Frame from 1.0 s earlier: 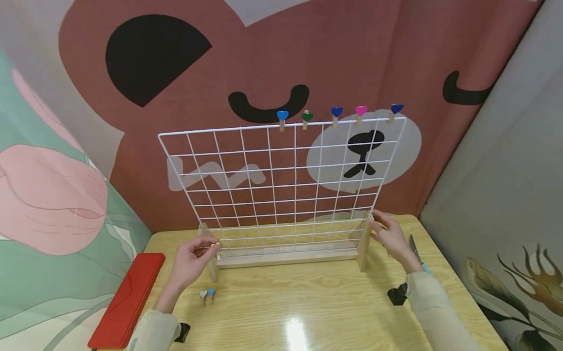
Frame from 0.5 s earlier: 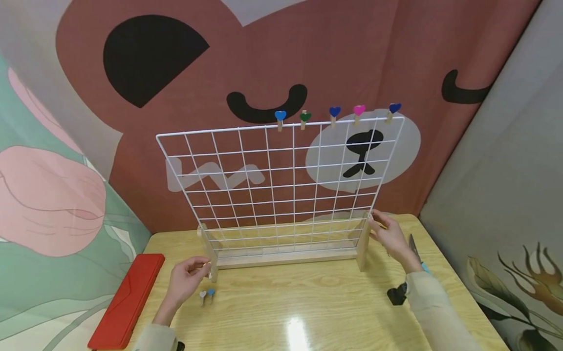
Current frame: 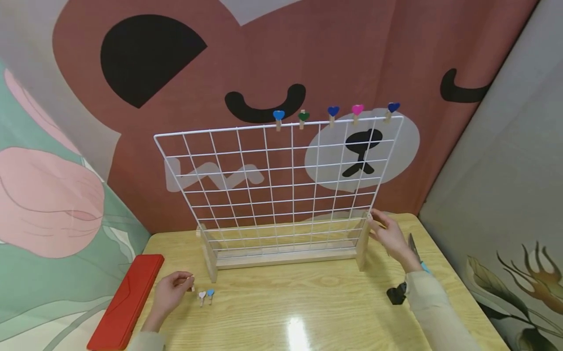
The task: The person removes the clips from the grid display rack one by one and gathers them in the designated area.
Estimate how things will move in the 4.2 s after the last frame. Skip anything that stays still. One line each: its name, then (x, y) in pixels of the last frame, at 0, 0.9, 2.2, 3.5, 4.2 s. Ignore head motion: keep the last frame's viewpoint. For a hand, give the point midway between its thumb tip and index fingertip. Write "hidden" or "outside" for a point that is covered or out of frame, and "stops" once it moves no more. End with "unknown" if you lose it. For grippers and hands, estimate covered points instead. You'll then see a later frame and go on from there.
yellow heart clip: (192, 284) (188, 300) stops
left hand: (194, 278) (191, 295) (186, 291) (199, 186) (242, 133)

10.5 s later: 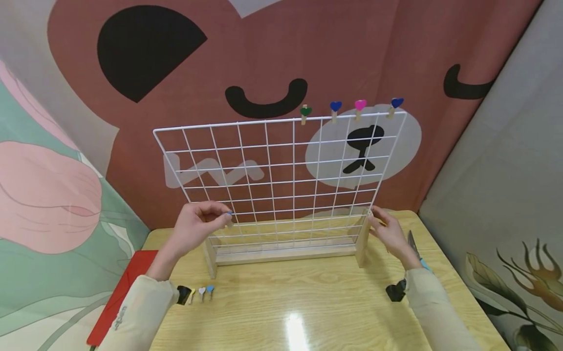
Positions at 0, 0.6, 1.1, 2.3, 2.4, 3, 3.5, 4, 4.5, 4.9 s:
blue heart clip: (230, 216) (217, 247) (207, 260) (177, 295) (177, 295) (178, 295) (181, 296) stops
left hand: (232, 218) (220, 248) (210, 259) (179, 288) (179, 289) (181, 292) (183, 293) (178, 291) (170, 254) (189, 219)

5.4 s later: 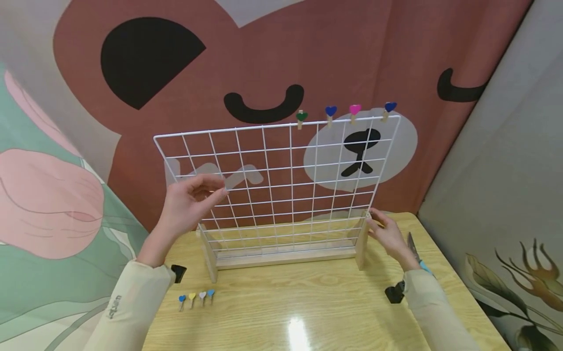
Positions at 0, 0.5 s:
left hand: (227, 190) (260, 164)

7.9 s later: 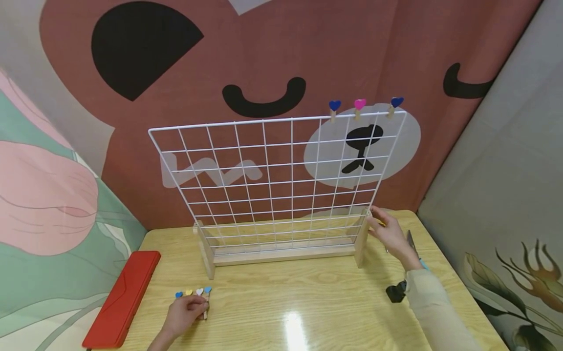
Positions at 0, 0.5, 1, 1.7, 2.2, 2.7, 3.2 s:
left hand: (209, 307) (209, 308) (208, 309) (204, 298) (224, 249) (242, 205) (274, 174)

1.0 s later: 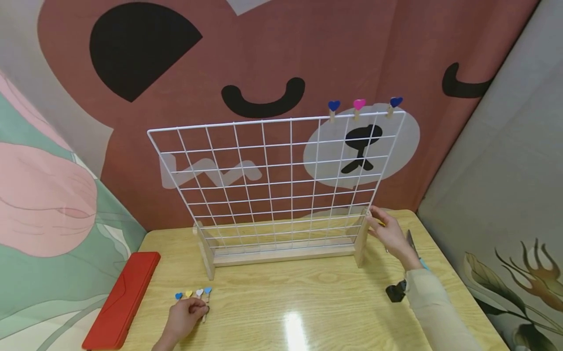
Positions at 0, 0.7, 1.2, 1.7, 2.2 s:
left hand: (208, 309) (204, 299) (223, 250) (242, 205) (273, 175)

